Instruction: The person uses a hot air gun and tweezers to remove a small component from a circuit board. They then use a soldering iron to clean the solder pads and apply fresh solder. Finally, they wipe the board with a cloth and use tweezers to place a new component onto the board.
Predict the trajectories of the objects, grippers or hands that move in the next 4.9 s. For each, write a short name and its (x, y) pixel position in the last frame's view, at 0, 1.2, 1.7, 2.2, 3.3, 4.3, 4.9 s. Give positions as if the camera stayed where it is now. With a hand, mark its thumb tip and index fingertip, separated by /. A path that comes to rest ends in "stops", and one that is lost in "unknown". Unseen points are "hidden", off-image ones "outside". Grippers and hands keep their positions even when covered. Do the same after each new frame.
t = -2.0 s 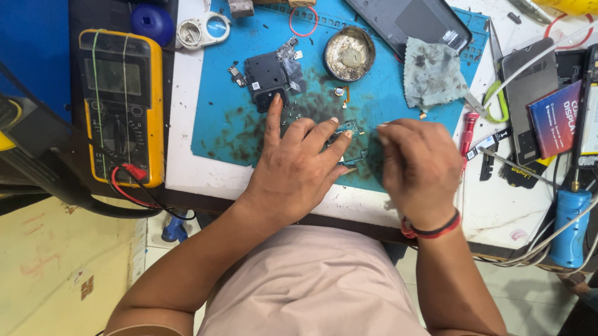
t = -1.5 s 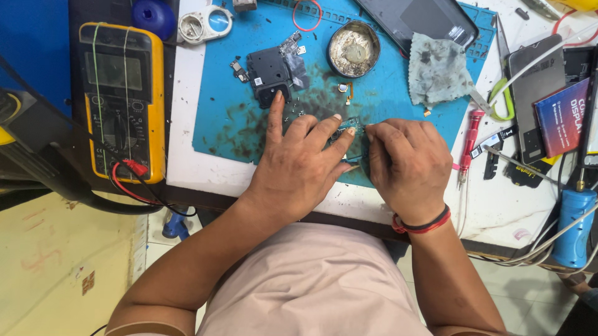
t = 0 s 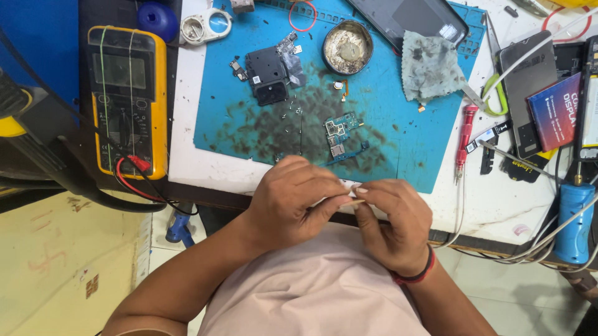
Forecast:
tiny metal component: (353, 192) (360, 117) (361, 116) (361, 115) (360, 115) (362, 117) (360, 127)
left hand: (347, 200)/(341, 188) (346, 159)/(341, 131) (347, 160)/(342, 131) (347, 159)/(342, 131) (347, 160)/(342, 131) (346, 162)/(342, 133) (314, 157)/(344, 130)
right hand: (359, 197)/(363, 188) (370, 129)/(368, 119) (369, 128)/(368, 118) (370, 127)/(368, 118) (371, 128)/(368, 119) (372, 127)/(371, 120) (372, 134)/(369, 126)

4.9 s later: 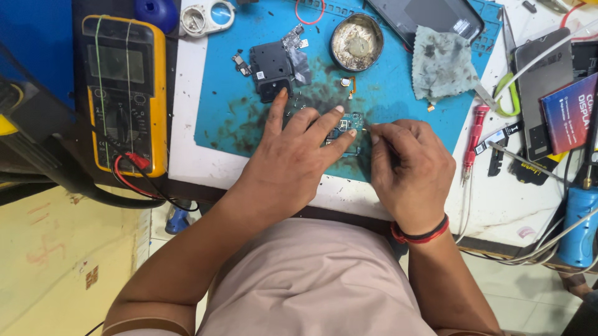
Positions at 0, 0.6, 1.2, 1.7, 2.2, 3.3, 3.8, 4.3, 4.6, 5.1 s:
right hand: (377, 137)/(375, 129) (374, 136)/(374, 129) (374, 137)/(374, 129) (373, 137)/(373, 129) (374, 137)/(374, 129) (372, 137)/(372, 129) (373, 136)/(372, 128) (373, 135)/(372, 128) (377, 136)/(377, 130) (490, 121)/(503, 121)

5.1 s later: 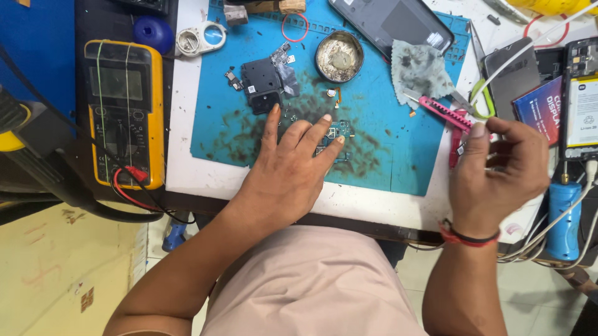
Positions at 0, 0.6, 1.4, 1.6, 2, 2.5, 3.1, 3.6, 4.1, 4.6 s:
stained grey cloth: (420, 72) (420, 72) (439, 53) (480, 50) (435, 87) (453, 78) stops
pink utility knife: (445, 113) (491, 95) (487, 116) stops
slim silver metal tool: (462, 101) (462, 101) (511, 85) (524, 81) (487, 102) (542, 100) (487, 153) (387, 100) (377, 97) (392, 100)
red precision screwdriver: (456, 142) (456, 142) (486, 108) (517, 123) (505, 121) (474, 162) stops
left hand: (317, 170)/(338, 140) (328, 171)/(339, 134) stops
right hand: (469, 125)/(481, 124) (482, 116)/(497, 113) (468, 98)/(480, 96) (525, 104)/(535, 96) (501, 101)/(526, 92) (541, 122)/(542, 122) (448, 127)/(451, 119) (365, 92)/(374, 79) (362, 90)/(371, 77) (376, 94)/(382, 81)

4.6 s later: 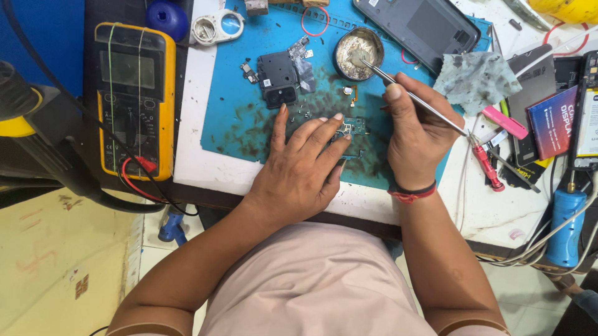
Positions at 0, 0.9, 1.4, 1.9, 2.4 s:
slim silver metal tool: (418, 100) (409, 175) stops
right hand: (395, 91)/(402, 79) (390, 163)/(395, 154) stops

